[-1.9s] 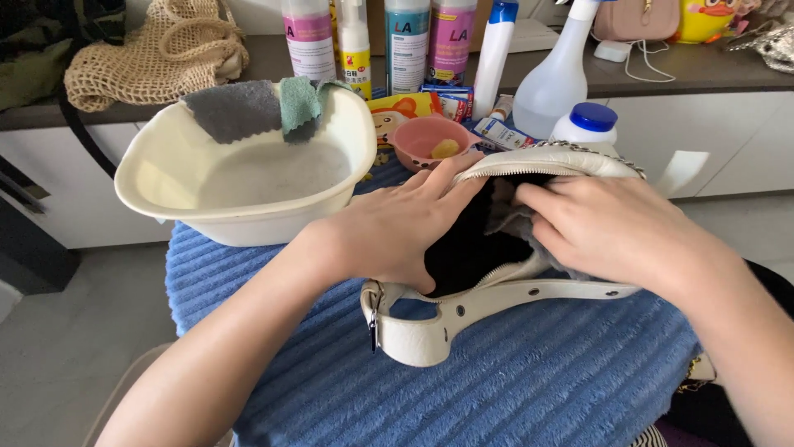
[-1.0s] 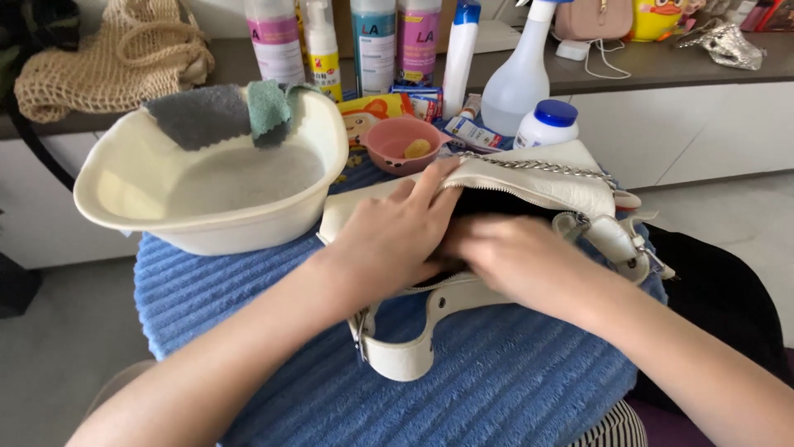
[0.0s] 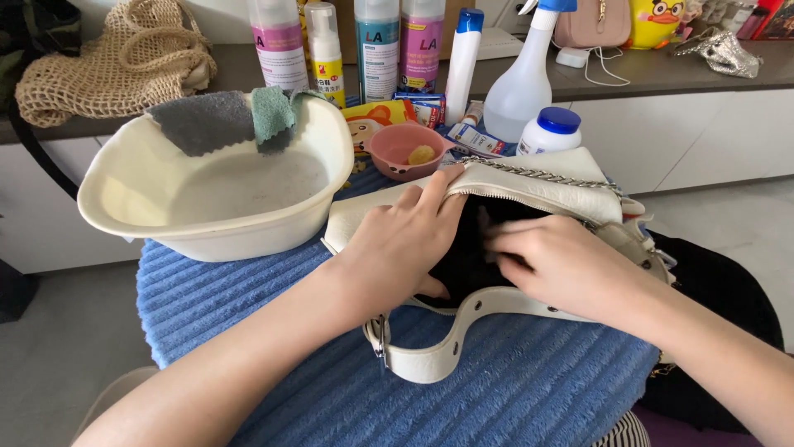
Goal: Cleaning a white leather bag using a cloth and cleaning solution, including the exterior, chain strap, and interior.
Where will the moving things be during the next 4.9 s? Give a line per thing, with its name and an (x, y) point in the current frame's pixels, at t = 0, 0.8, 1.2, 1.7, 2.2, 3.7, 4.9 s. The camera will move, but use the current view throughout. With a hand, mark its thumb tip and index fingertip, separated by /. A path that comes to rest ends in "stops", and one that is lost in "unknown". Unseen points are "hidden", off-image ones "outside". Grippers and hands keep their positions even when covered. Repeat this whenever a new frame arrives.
white leather bag with chain strap: (490, 223) (495, 221) (497, 216) (490, 220) (494, 225) (491, 220) (493, 244)
gray and pink cleaning cloth: (490, 236) hidden hidden (470, 222) hidden (462, 278) (551, 268)
left hand: (437, 300)/(455, 201) (449, 304)/(456, 196) (478, 289)/(453, 220) (466, 293)/(446, 248) (458, 293)/(442, 248) (452, 291)/(429, 240) (470, 305)/(438, 255)
right hand: (501, 257)/(494, 255) (507, 244)/(503, 249) (467, 261)/(450, 262) (505, 227)/(495, 224) (541, 247)/(538, 256) (500, 279)/(471, 273) (594, 282)/(593, 298)

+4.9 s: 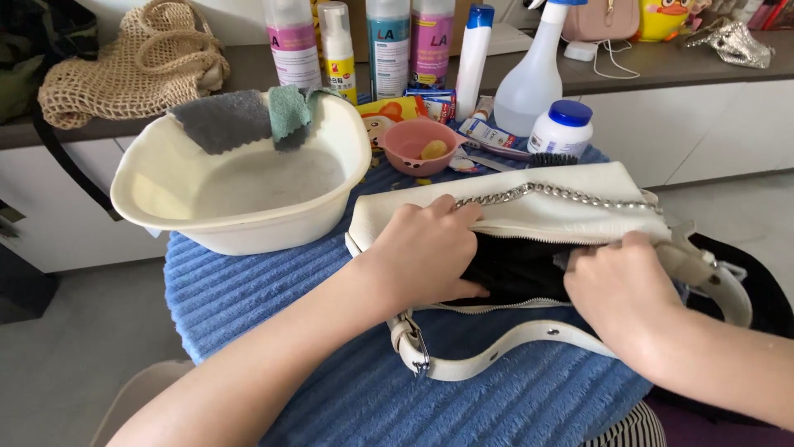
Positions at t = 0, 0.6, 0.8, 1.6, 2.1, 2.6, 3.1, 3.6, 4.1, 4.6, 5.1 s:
white leather bag with chain strap: (509, 236) (516, 224) (511, 226) (518, 208) (516, 211) (515, 217) (517, 210) (516, 214) (514, 226) (535, 228) (529, 243)
gray and pink cleaning cloth: (564, 260) (491, 265) hidden hidden hidden hidden hidden hidden hidden (672, 259) (695, 231)
left hand: (487, 296)/(454, 248) (477, 231)/(511, 216) (475, 229)/(486, 235) (453, 227)/(493, 218) (449, 231)/(493, 225) (448, 227)/(482, 224) (441, 238)/(487, 242) (449, 235)/(493, 231) (455, 255)/(483, 253) (487, 270)/(482, 241) (494, 269)/(496, 269)
right hand: (608, 273)/(608, 288) (509, 262)/(510, 257) (471, 292)/(451, 283) (488, 245)/(486, 253) (526, 232)/(514, 236) (456, 288)/(448, 291) (474, 254)/(454, 247) (521, 260)/(490, 250) (572, 288)/(585, 287) (642, 234)/(633, 236) (624, 220)/(617, 212)

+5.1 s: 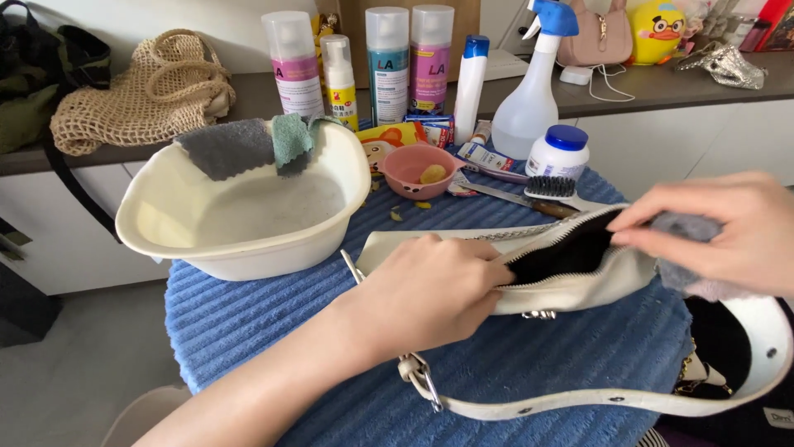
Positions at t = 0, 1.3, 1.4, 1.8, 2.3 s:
white leather bag with chain strap: (527, 267) (540, 317) (540, 317) (540, 317) (554, 292)
gray and pink cleaning cloth: (692, 255) (520, 176) (515, 172) (550, 104) (474, 134)
left hand: (493, 293)/(495, 293) (465, 164)/(467, 186) (445, 149)/(454, 178) (461, 168)/(476, 184) (513, 253)/(506, 235)
right hand: (621, 244)/(615, 236) (540, 161)/(531, 134) (548, 155)/(529, 129) (527, 67)/(536, 38) (489, 153)/(475, 134)

